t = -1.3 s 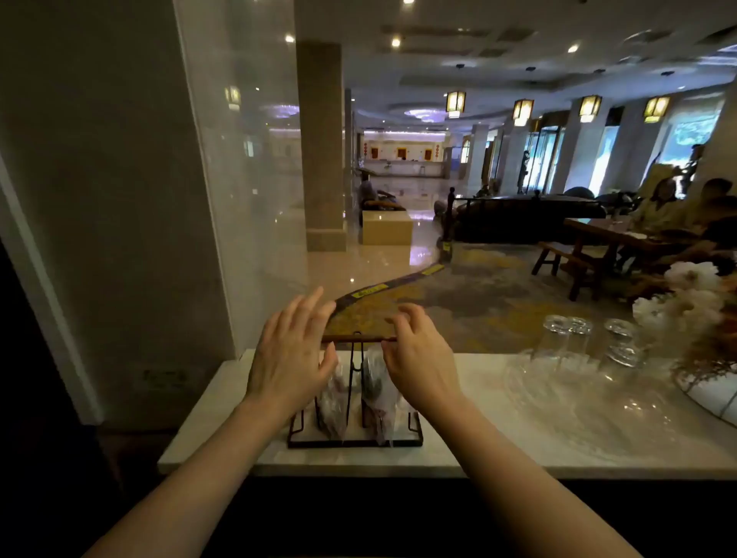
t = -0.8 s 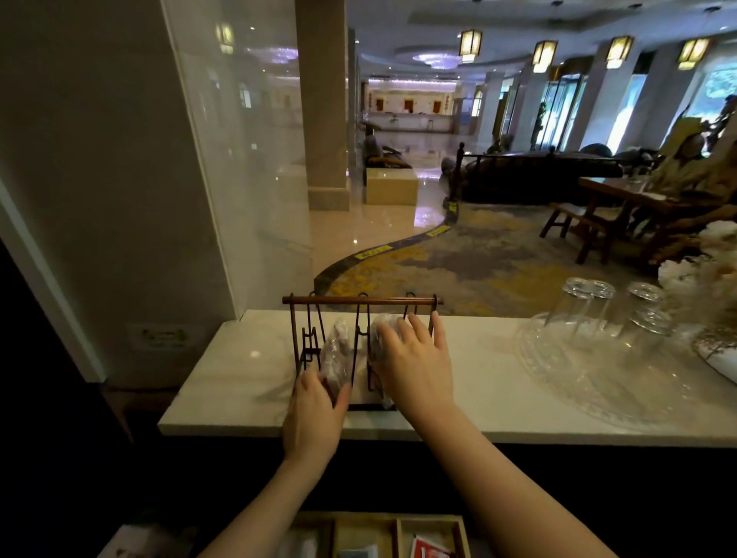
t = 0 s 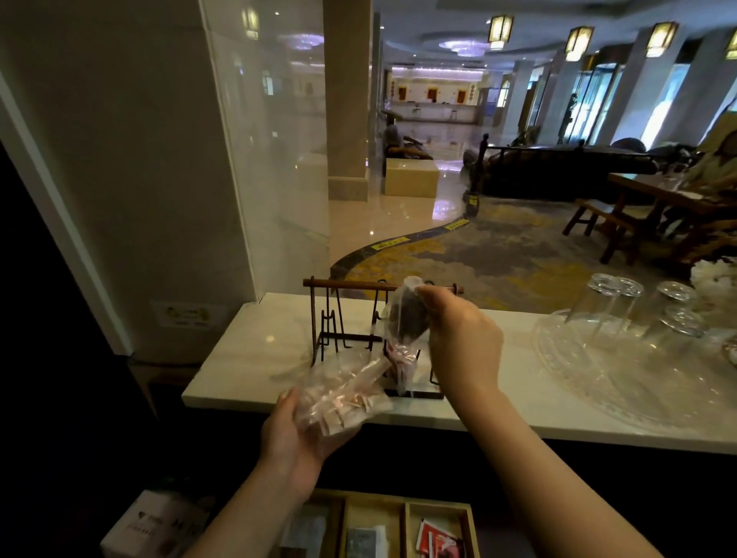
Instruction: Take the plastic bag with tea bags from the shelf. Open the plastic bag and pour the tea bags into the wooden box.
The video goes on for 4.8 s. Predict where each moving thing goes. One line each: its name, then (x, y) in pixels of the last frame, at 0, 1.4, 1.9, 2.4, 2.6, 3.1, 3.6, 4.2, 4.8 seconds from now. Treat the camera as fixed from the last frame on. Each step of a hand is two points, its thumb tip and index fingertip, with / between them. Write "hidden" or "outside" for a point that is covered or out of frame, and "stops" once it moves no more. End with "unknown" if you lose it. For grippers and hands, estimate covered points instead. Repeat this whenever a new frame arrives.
clear plastic bag of red tea bags: (403, 328) (401, 370) (365, 525) outside outside outside outside outside outside
clear plastic bag of brown tea bags: (343, 399) (342, 548) outside outside outside outside outside outside outside
clear plastic bag of grey-white tea bags: hidden (308, 484) (322, 528) outside outside outside outside outside outside
left hand: (304, 386)/(326, 380) (305, 467)/(344, 484) (320, 522)/(365, 539) outside outside outside outside outside outside
right hand: (431, 315)/(419, 290) (413, 346)/(417, 352) (382, 461)/(375, 467) outside outside outside outside outside outside

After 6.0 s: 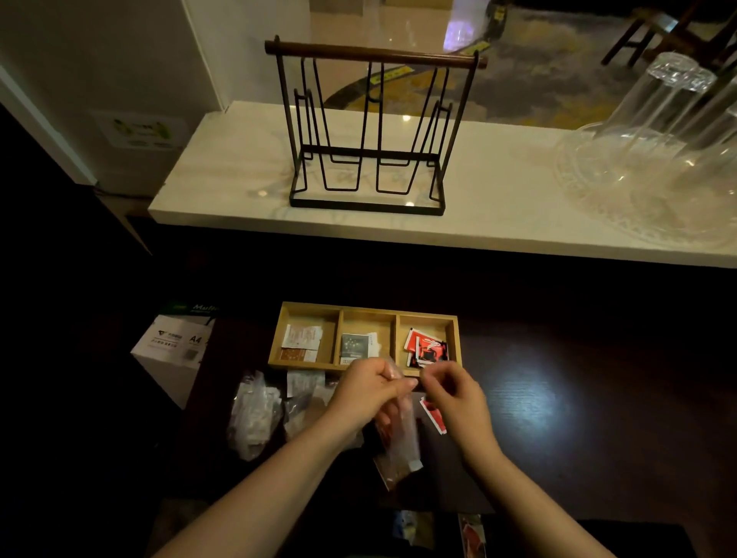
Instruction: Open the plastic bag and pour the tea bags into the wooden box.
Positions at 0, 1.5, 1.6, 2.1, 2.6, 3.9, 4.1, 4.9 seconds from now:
clear plastic bag of red tea bags: (397, 431) (386, 467) (390, 464) (384, 419) (407, 396) (373, 347) (377, 348) (392, 339)
left hand: (412, 379)/(406, 386) (363, 430)/(355, 439) (363, 429)/(356, 437) (346, 420)/(341, 422) (362, 404)/(357, 402) (332, 337)/(338, 344) (338, 338)/(335, 350) (355, 328)/(358, 330)
right hand: (425, 377)/(420, 377) (357, 446)/(351, 430) (363, 437)/(359, 427) (423, 377)/(416, 379) (352, 423)/(347, 368) (428, 306)/(428, 305) (433, 316)/(434, 315) (448, 331)/(443, 326)

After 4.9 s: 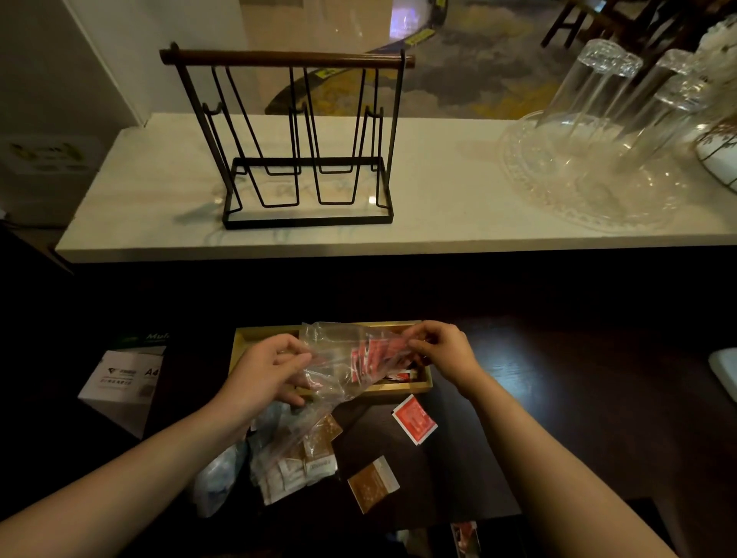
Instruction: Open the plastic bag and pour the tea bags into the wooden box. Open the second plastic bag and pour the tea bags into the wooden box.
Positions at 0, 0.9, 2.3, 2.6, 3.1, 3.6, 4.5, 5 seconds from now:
clear plastic bag of red tea bags: (351, 360) (351, 359) (363, 361) (350, 361) (460, 305) (462, 353) (456, 357) (456, 357)
clear plastic bag of brown tea bags: (295, 453) (295, 453) (295, 453) (295, 453) (295, 453) (289, 458) (288, 471) (275, 489)
left hand: (309, 356)/(313, 357) (304, 355)/(309, 352) (307, 354)/(313, 354) (295, 357)/(305, 354) (286, 395)/(294, 392) (270, 475)/(272, 449) (292, 453)/(297, 461) (287, 448)/(284, 457)
right hand: (410, 341)/(404, 337) (417, 338)/(411, 330) (432, 348)/(426, 340) (419, 350)/(414, 342) (505, 349)/(510, 338) (492, 392)/(510, 374) (308, 430)/(299, 435) (277, 461)/(285, 441)

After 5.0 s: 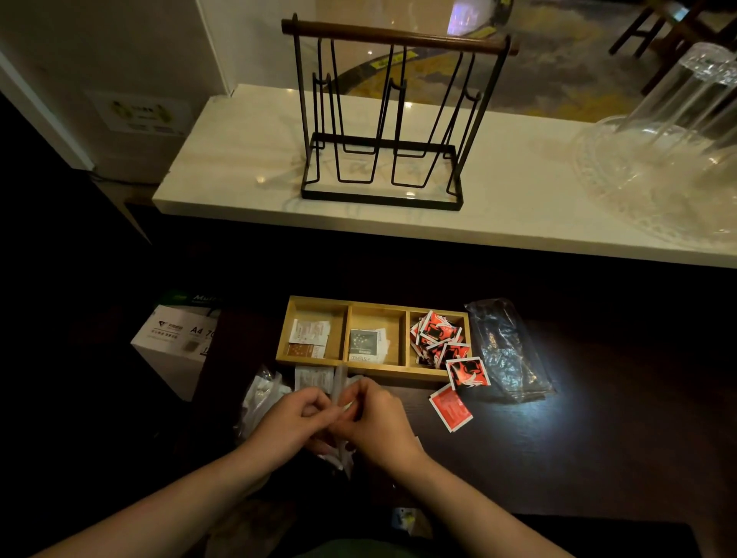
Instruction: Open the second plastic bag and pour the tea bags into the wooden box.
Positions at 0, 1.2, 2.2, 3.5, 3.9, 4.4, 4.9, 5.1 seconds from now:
clear plastic bag of brown tea bags: (339, 439) (362, 437) (379, 398) (301, 397) (255, 342) (256, 341) (255, 329) (258, 327)
left hand: (340, 409)/(335, 418) (349, 405)/(350, 423) (347, 402)/(341, 414) (250, 350)/(252, 358) (226, 366)/(257, 368) (212, 348)/(204, 369) (216, 330)/(208, 350) (217, 331)/(213, 347)
right hand: (330, 419)/(339, 402) (345, 416)/(347, 412) (416, 361)/(414, 361) (271, 355)/(285, 349) (254, 293)/(258, 297) (315, 304)/(316, 302) (327, 305)/(325, 302) (330, 308)/(328, 305)

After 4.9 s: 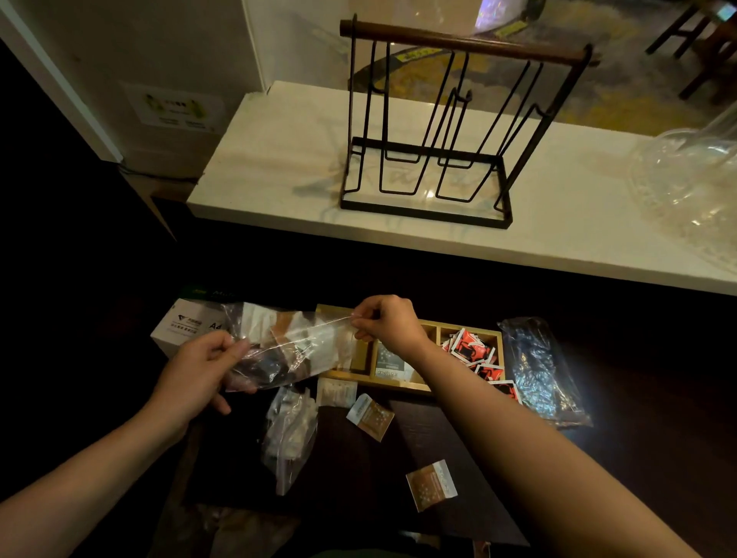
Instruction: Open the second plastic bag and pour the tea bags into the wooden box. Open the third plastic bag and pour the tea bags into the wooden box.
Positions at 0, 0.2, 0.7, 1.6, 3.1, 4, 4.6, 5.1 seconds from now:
clear plastic bag of brown tea bags: (288, 345) (292, 343) (304, 338) (318, 329) (377, 288) (556, 365) stops
clear plastic bag of grey-white tea bags: (289, 435) (289, 435) (289, 435) (289, 435) (298, 439) (306, 435) (360, 447) (359, 433)
left hand: (248, 344)/(240, 365) (250, 346)/(245, 363) (269, 349)/(259, 362) (282, 334)/(275, 351) (309, 448)/(293, 428) (298, 434)/(291, 439) (347, 423)/(350, 410) (351, 423)/(357, 429)
right hand: (359, 319)/(357, 315) (362, 322)/(359, 319) (371, 324)/(371, 324) (383, 326)/(380, 320) (442, 335)/(434, 330) (579, 422)/(591, 401) (412, 395)/(407, 391) (338, 436)/(341, 399)

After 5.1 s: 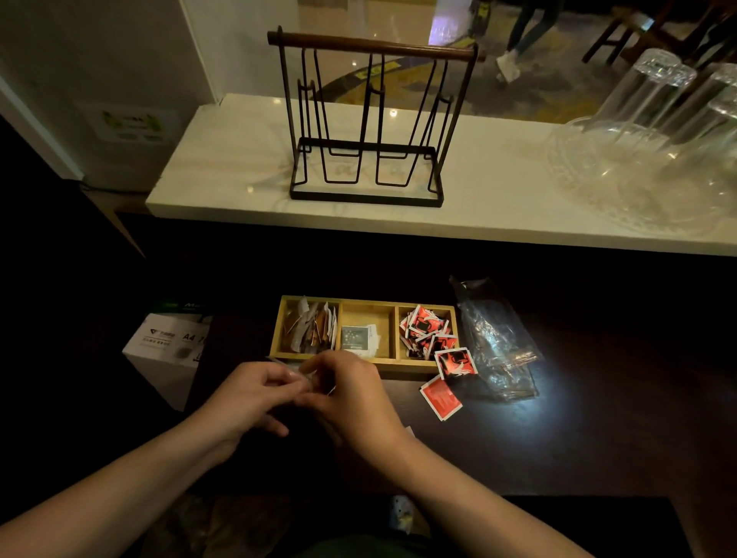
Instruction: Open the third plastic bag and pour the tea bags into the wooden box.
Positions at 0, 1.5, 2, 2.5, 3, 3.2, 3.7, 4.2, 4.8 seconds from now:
clear plastic bag of grey-white tea bags: (313, 385) (278, 379) (303, 367) (312, 365) (304, 384) (298, 390) (279, 327) (311, 326) (333, 313)
left hand: (307, 382)/(314, 388) (288, 380)/(299, 390) (296, 360)/(299, 375) (281, 352)/(282, 367) (265, 377)/(269, 390) (263, 401)/(267, 408) (261, 377)/(275, 342) (264, 322)/(261, 324) (293, 293)/(290, 291)
right hand: (296, 392)/(298, 361) (304, 391)/(287, 361) (316, 343)/(311, 343) (360, 315)/(359, 307) (314, 365)/(327, 324) (308, 377)/(282, 328) (279, 286)/(267, 275) (363, 301)/(363, 297) (376, 305)/(374, 303)

